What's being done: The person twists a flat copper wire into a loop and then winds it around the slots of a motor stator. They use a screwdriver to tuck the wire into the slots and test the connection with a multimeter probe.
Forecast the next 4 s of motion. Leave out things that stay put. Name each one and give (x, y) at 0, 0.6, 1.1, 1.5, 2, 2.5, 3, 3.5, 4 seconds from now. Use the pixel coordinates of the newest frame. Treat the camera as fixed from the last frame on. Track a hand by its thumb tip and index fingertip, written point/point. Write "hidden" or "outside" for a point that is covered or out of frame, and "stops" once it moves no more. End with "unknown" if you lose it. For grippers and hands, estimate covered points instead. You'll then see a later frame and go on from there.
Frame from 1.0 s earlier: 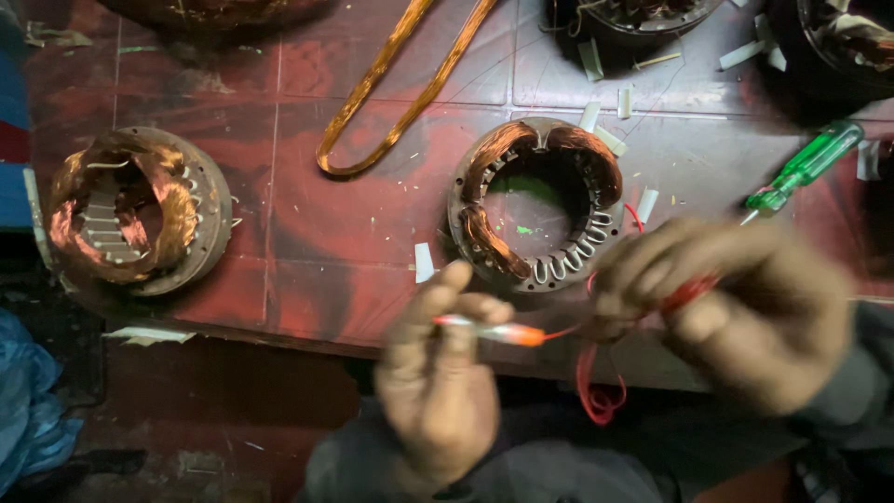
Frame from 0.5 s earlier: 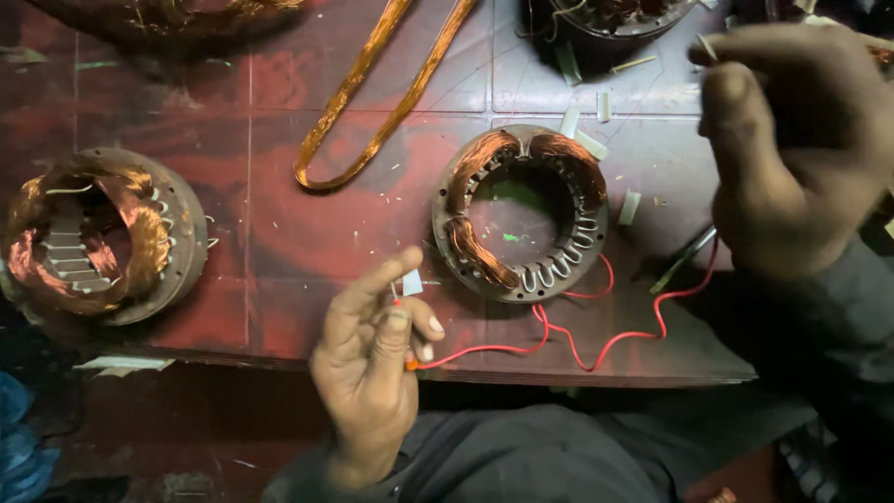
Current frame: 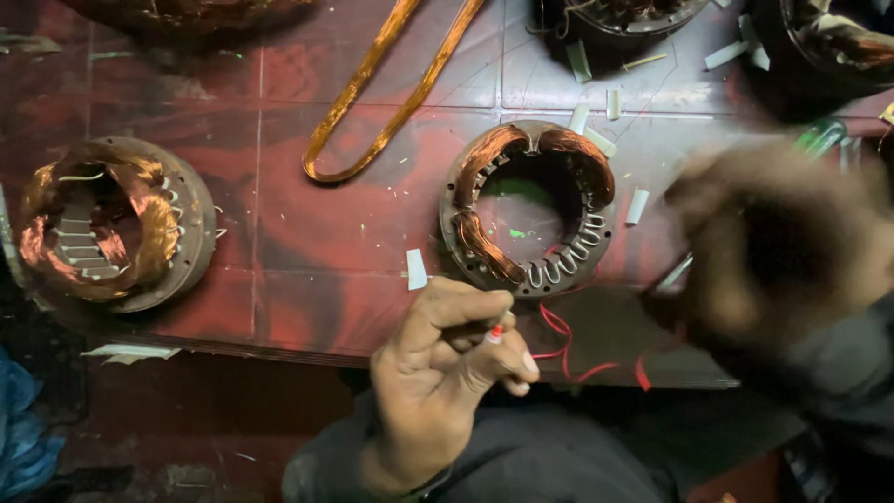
white and orange test probe: (494, 337) hidden hidden hidden hidden (435, 300) (479, 263) (534, 216) (605, 156)
red-orange test probe: (739, 67) (774, 82) (774, 114) (787, 120) (760, 37) (779, 102) (742, 106) (706, 111) (721, 110)
red test lead wire: (584, 373) (586, 362) (584, 362) (585, 360) (596, 352) (597, 350) (596, 354) (602, 350) (628, 344)
left hand: (503, 350)/(500, 303) (439, 294)/(441, 260) (450, 296)/(452, 266) (445, 294)/(445, 260) (447, 293)/(447, 259) (449, 294)/(450, 261) (448, 295)/(449, 262) (620, 206)/(625, 148) (679, 146)/(665, 142)
right hand: (681, 196)/(701, 148) (732, 107)/(742, 75) (723, 123)/(732, 106) (725, 121)/(736, 113) (765, 56)/(762, 55) (696, 117)/(721, 79) (695, 117)/(721, 84) (708, 125)/(722, 119) (760, 112)/(721, 111)

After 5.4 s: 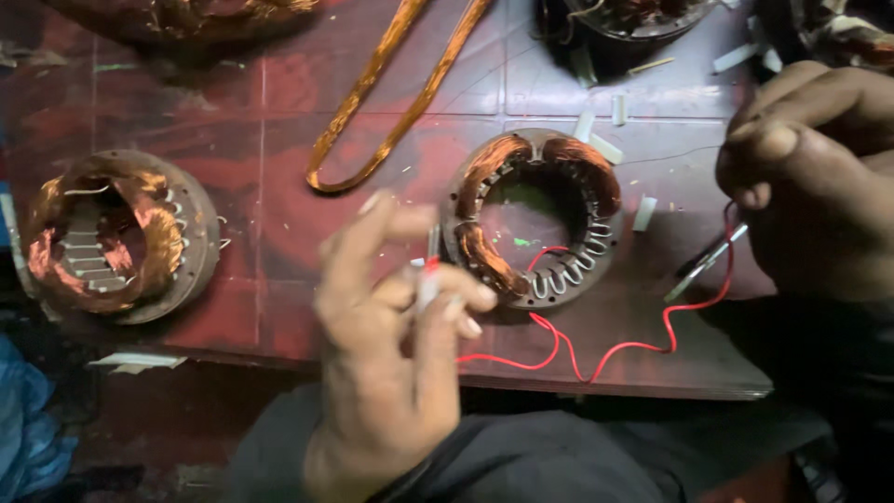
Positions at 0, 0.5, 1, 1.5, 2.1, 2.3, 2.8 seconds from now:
white and orange test probe: (429, 282) (429, 296) (441, 293) (446, 294) stops
left hand: (445, 288)/(418, 216) (444, 295)/(428, 268) (455, 301)/(441, 264) (446, 303)/(452, 271) stops
right hand: (793, 143)/(770, 160) (780, 159)/(786, 192) (775, 163)/(787, 198) (763, 157)/(773, 198) (770, 152)/(777, 190) (777, 155)/(775, 188) (765, 152)/(761, 187)

